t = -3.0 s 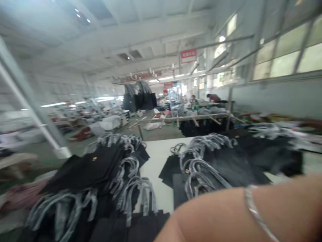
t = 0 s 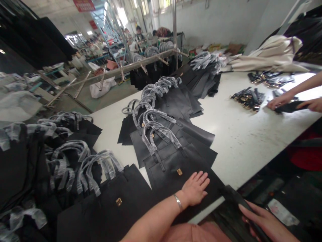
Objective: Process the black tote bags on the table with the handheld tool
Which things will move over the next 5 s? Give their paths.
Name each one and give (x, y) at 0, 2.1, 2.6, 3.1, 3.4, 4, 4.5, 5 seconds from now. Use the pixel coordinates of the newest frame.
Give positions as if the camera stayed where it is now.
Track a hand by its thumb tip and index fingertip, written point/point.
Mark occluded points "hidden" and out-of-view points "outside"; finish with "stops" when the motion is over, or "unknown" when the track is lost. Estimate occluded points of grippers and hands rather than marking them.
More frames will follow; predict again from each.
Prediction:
black handheld tool: (244, 210) hidden hidden (219, 179) (210, 171) (202, 162) (201, 161) (186, 187)

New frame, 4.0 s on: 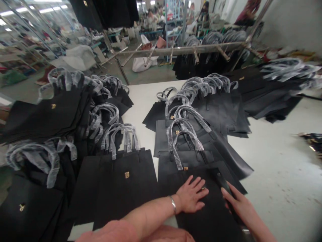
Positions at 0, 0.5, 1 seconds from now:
black handheld tool: (226, 192) (229, 192) (198, 206)
left hand: (206, 205)/(209, 190) (205, 205)/(208, 192) (185, 215)/(188, 210)
right hand: (224, 190)/(225, 185) (221, 189)/(224, 182) (193, 203)/(195, 193)

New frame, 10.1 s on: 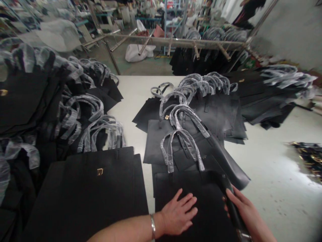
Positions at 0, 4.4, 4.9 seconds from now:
black handheld tool: (231, 203) outside outside
black tote bag with gold clasp: (191, 205) (199, 217) outside
left hand: (192, 223)/(198, 208) (171, 191)/(166, 181) (207, 227)/(199, 203)
right hand: (226, 185)/(226, 181) outside unknown

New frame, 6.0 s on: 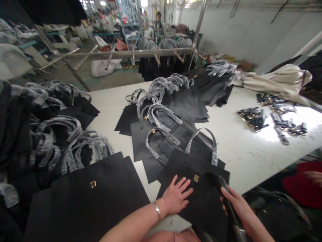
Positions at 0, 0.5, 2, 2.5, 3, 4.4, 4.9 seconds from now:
black handheld tool: (226, 200) hidden hidden hidden (185, 188) (172, 200) (190, 173)
black tote bag with gold clasp: (195, 192) (195, 192) (193, 152) (145, 189) (108, 200) stops
black tote bag with gold clasp: (164, 168) (164, 168) (164, 168) (164, 168) (164, 168) (164, 168) (174, 182)
left hand: (190, 203)/(194, 191) (193, 206)/(195, 191) (182, 166)/(180, 164) (116, 182)/(117, 178) (169, 206)/(174, 198) (179, 210)/(178, 217) (173, 203)/(172, 203)

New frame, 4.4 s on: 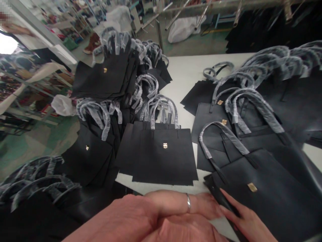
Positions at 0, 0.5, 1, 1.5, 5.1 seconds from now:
black handheld tool: (224, 204) (271, 201) (267, 188) (269, 179) (309, 221)
black tote bag with gold clasp: (262, 200) (247, 198) (241, 195) stops
left hand: (221, 214)/(216, 217) (220, 204)/(216, 203) (238, 194)/(244, 183) (237, 196)/(245, 185) (244, 210)/(254, 203)
right hand: (219, 201)/(218, 188) (271, 199)/(273, 193) (260, 171)/(256, 167) (261, 166)/(260, 162) (301, 202)/(296, 197)

